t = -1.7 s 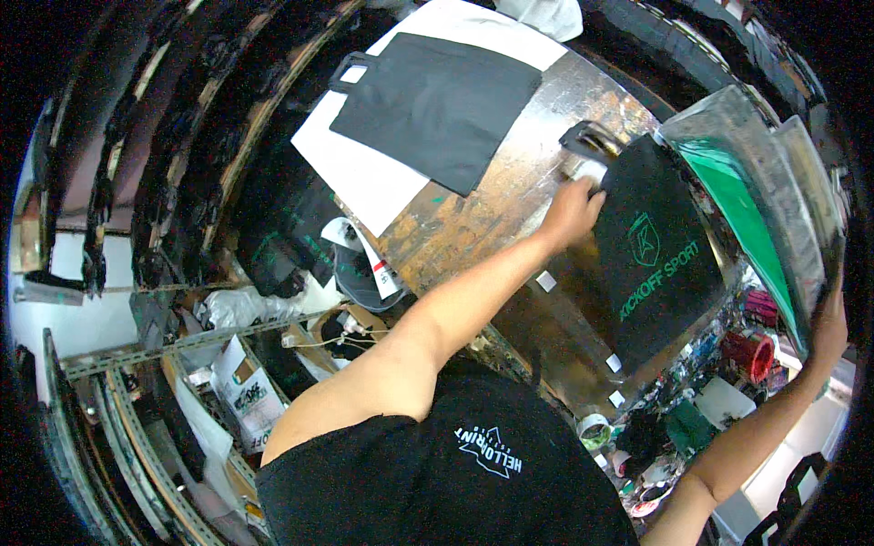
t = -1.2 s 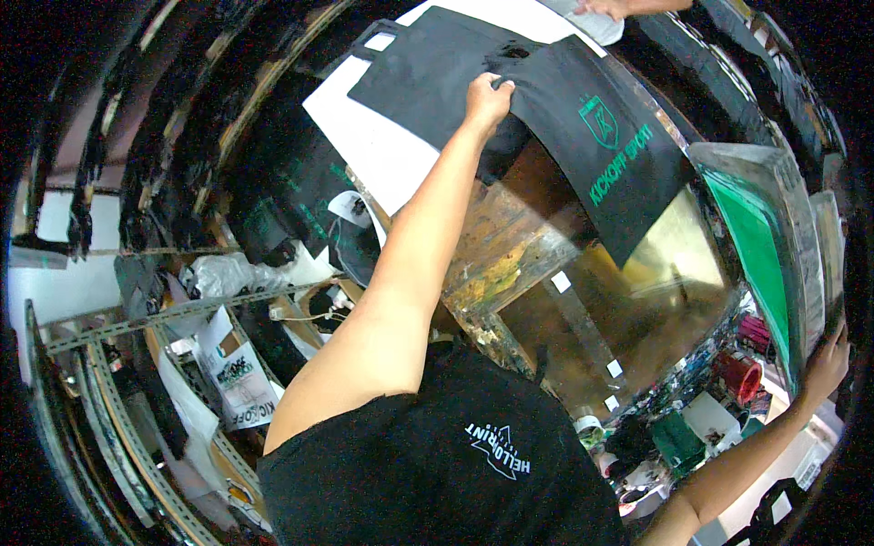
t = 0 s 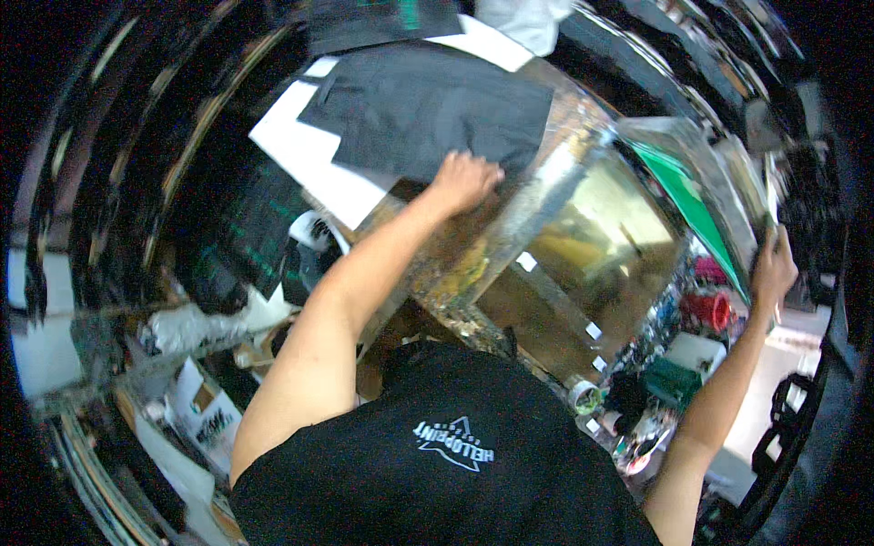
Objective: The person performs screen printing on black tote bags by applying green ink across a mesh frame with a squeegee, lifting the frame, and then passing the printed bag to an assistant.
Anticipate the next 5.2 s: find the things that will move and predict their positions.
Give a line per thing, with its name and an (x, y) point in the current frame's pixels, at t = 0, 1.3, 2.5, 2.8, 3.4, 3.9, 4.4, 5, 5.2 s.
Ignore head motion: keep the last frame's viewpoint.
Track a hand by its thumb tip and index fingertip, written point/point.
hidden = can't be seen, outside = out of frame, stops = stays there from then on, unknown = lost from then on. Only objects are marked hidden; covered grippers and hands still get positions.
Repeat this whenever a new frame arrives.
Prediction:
screen printing frame with green mesh: (694, 194) (648, 228) (588, 247) (609, 245) (609, 245) (609, 245) (608, 249) (683, 218) (704, 209)
wooden squeegee: (769, 212) (690, 230) (640, 181) (647, 182) (624, 221) (579, 287) (574, 295) (733, 211) (748, 198)
black tote bag: (444, 116) (534, 162) (534, 162) (534, 162) (534, 162) (534, 162) (534, 162) (534, 162) (590, 243)
left hand: (498, 185)/(493, 172) (606, 222)/(614, 213) (504, 244)/(495, 276) (581, 215)/(560, 216) (612, 216)/(603, 193) (569, 286)/(560, 262) (500, 272)/(506, 232) (555, 215)/(542, 169) (525, 236)/(511, 208)
right hand: (769, 228)/(777, 225) (699, 265)/(723, 254) (647, 202)/(657, 180) (659, 199)/(665, 182) (636, 239)/(639, 227) (592, 310)/(597, 295) (580, 317)/(593, 300) (744, 227)/(755, 237) (765, 206)/(763, 233)

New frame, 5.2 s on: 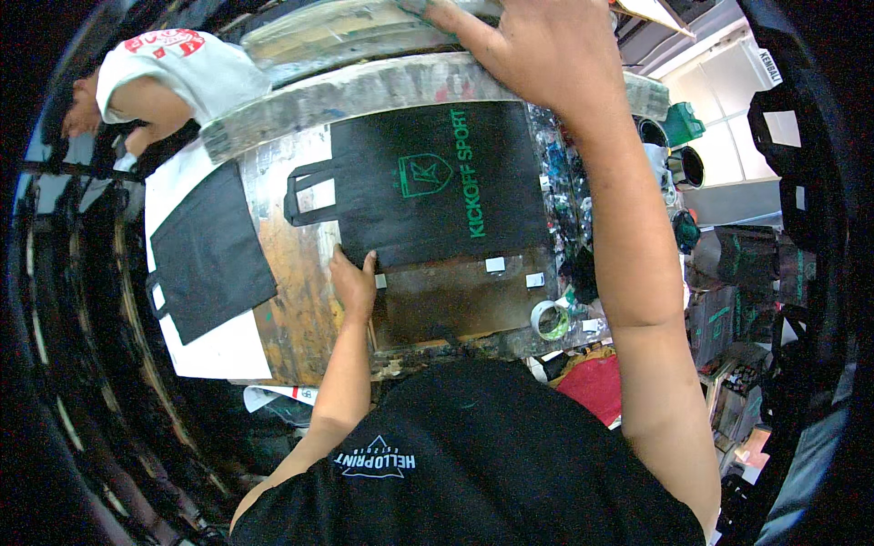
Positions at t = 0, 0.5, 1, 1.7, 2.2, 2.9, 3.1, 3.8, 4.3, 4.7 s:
screen printing frame with green mesh: (426, 78) (417, 61) (451, 89) (450, 84) (435, 89) (432, 163) (435, 180) stops
wooden squeegee: (396, 25) (386, 10) (434, 45) (418, 45) (396, 38) (433, 189) (434, 220) (426, 166) (410, 82) (403, 81)
black tote bag: (434, 182) (324, 189) (264, 194) (264, 194) hidden hidden hidden hidden hidden hidden
black tote bag: (209, 254) (209, 254) (201, 289) (297, 231) (428, 181) (309, 199) stops
left hand: (367, 251)/(336, 245) (214, 235)/(222, 238) (269, 278)/(244, 270) (389, 281)/(365, 238) (509, 282)/(505, 223) (256, 296)/(324, 237) (318, 296)/(361, 274) (334, 296)/(365, 284) (340, 291)/(382, 312) (396, 105)/(369, 79)
right hand: (418, 1)/(498, 14) outside (487, 48)/(516, 12) (471, 42)/(507, 7) (415, 1)/(489, 15) (483, 197)/(484, 152) (483, 228)/(471, 195) (466, 170)/(452, 142) (441, 88)/(429, 63) (437, 84)/(427, 73)

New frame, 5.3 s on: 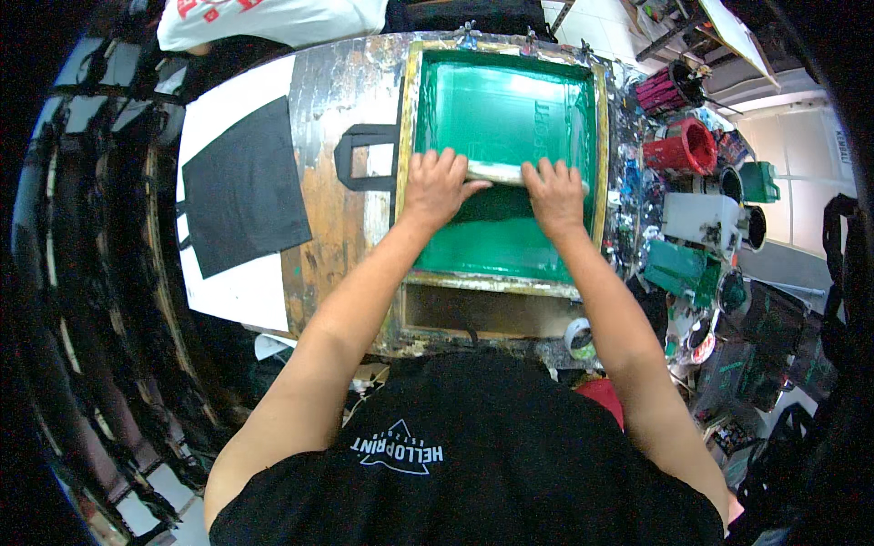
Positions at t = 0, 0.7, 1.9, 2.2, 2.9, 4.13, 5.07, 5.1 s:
screen printing frame with green mesh: (503, 167) (500, 162) (522, 33) (534, 40) (563, 60) (536, 56) (509, 169) (509, 168)
wooden squeegee: (497, 173) (494, 250) outside outside (566, 10) (541, 12) (495, 248) (493, 243)
black tote bag: (366, 157) (366, 157) (402, 155) (325, 134) (325, 134) hidden hidden hidden
black tote bag: (246, 188) (246, 188) (246, 188) (246, 188) (272, 194) (365, 152) stops
left hand: (483, 185)/(457, 172) (429, 274)/(396, 236) (277, 182)/(280, 188) (263, 213)/(236, 214) (320, 228)/(312, 207) (543, 271)/(527, 194) (368, 269)/(399, 250) (368, 268)/(399, 252)
right hand: (535, 181)/(528, 169) (530, 268)/(523, 247) outside (630, 8)/outside (620, 31)/(657, 8) (586, 5)/(647, 27) (540, 253)/(529, 234) (539, 246)/(528, 225)

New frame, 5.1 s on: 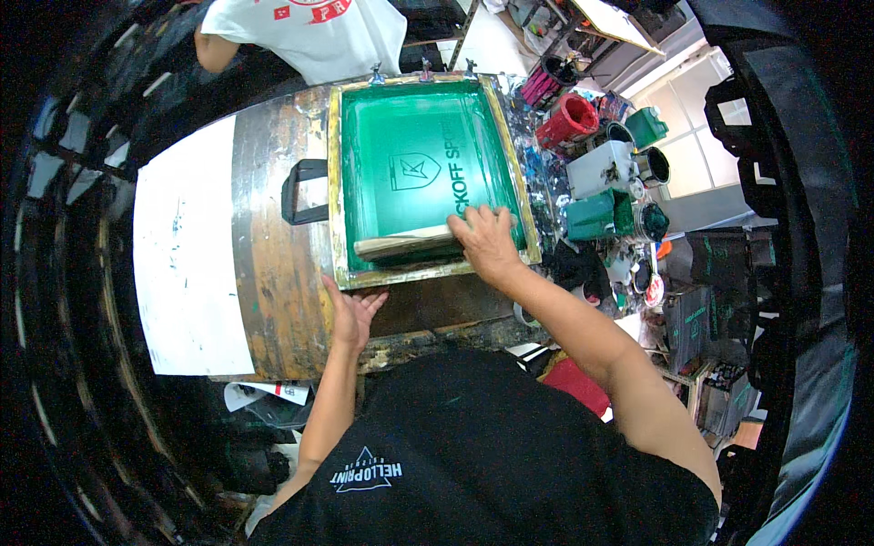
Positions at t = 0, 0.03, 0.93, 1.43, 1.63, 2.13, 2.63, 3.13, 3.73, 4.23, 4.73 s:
screen printing frame with green mesh: (426, 177) (426, 177) (422, 178) (422, 178) (422, 178) (422, 178) (422, 178) (431, 151) (430, 87) (421, 91) (430, 149)
wooden squeegee: (427, 242) (424, 238) (402, 94) (399, 91) (400, 121) (426, 250) (426, 258) (432, 191) (421, 37) (418, 45) (424, 158)
black tote bag: (306, 192) (306, 192) (306, 192) (306, 192) (306, 192) (306, 192) (306, 192) (306, 192) (418, 180) (266, 189) (226, 56)
left hand: (320, 280)/(344, 271) (320, 279)/(345, 272) (336, 259)/(369, 291) (385, 98)/(362, 94) (387, 128)/(365, 124) (414, 256)/(389, 251) (370, 292)/(337, 263) (338, 230)/(304, 204) (337, 223)/(323, 220) (162, 238)/(142, 246) (257, 225)/(321, 197)
right hand: (467, 236)/(453, 221) (465, 231)/(451, 214) (438, 95)/(426, 73) (421, 94)/(411, 83) (428, 122)/(417, 112) (455, 248)/(446, 237) (454, 264)/(444, 246) (455, 200)/(472, 172) (436, 40)/(473, 24) (421, 49)/(461, 33) (455, 167)/(456, 117)

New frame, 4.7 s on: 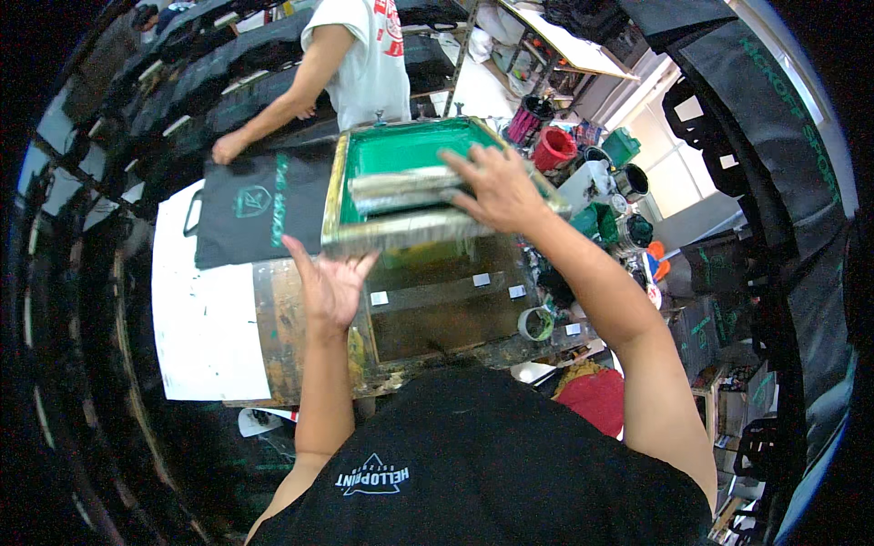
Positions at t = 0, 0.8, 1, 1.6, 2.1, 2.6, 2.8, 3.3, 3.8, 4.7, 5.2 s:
screen printing frame with green mesh: (430, 184) (430, 213) (429, 213) (428, 213) (430, 213) (427, 212) (427, 215) (429, 204) (424, 213) stops
wooden squeegee: (426, 186) (431, 219) (438, 243) (441, 212) (419, 143) (420, 138) (424, 172) (427, 257) (405, 171) (395, 135) (407, 162)
left hand: (287, 241)/(339, 226) (326, 297)/(355, 289) (328, 293)/(355, 287) (329, 294)/(351, 290) (322, 301)/(351, 295) (321, 298)/(352, 293) (325, 297)/(356, 294) (348, 292)/(366, 293) (344, 297)/(360, 296) stops
right hand: (452, 192)/(449, 150) (463, 228)/(454, 198) (469, 249)/(458, 220) (469, 210)/(458, 197) (444, 138)/(433, 127) (444, 139)/(434, 117) (456, 179)/(449, 153) (454, 260)/(442, 237) (429, 172)/(419, 157) (416, 136)/(405, 115) (436, 169)/(430, 143)

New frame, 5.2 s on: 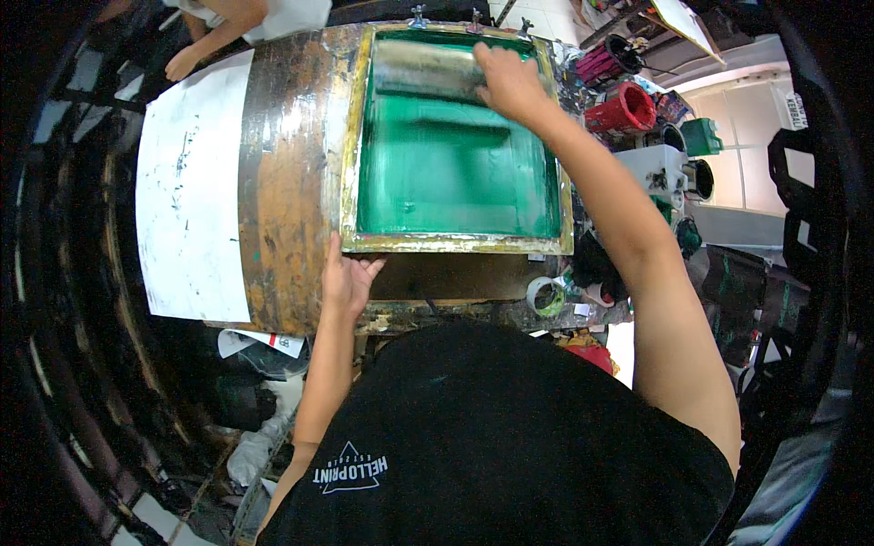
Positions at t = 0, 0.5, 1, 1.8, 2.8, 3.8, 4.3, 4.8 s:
wooden squeegee: (444, 72) (455, 197) (455, 215) (454, 52) (460, 47) (456, 42) (457, 49) (475, 19)
right hand: (480, 89)/(480, 56) (490, 206)/(480, 176) (487, 219)/(477, 194) (489, 62)/(478, 36) (489, 48)/(481, 22) (489, 49)/(478, 18) (492, 57)/(482, 31) (510, 41)/(508, 7)

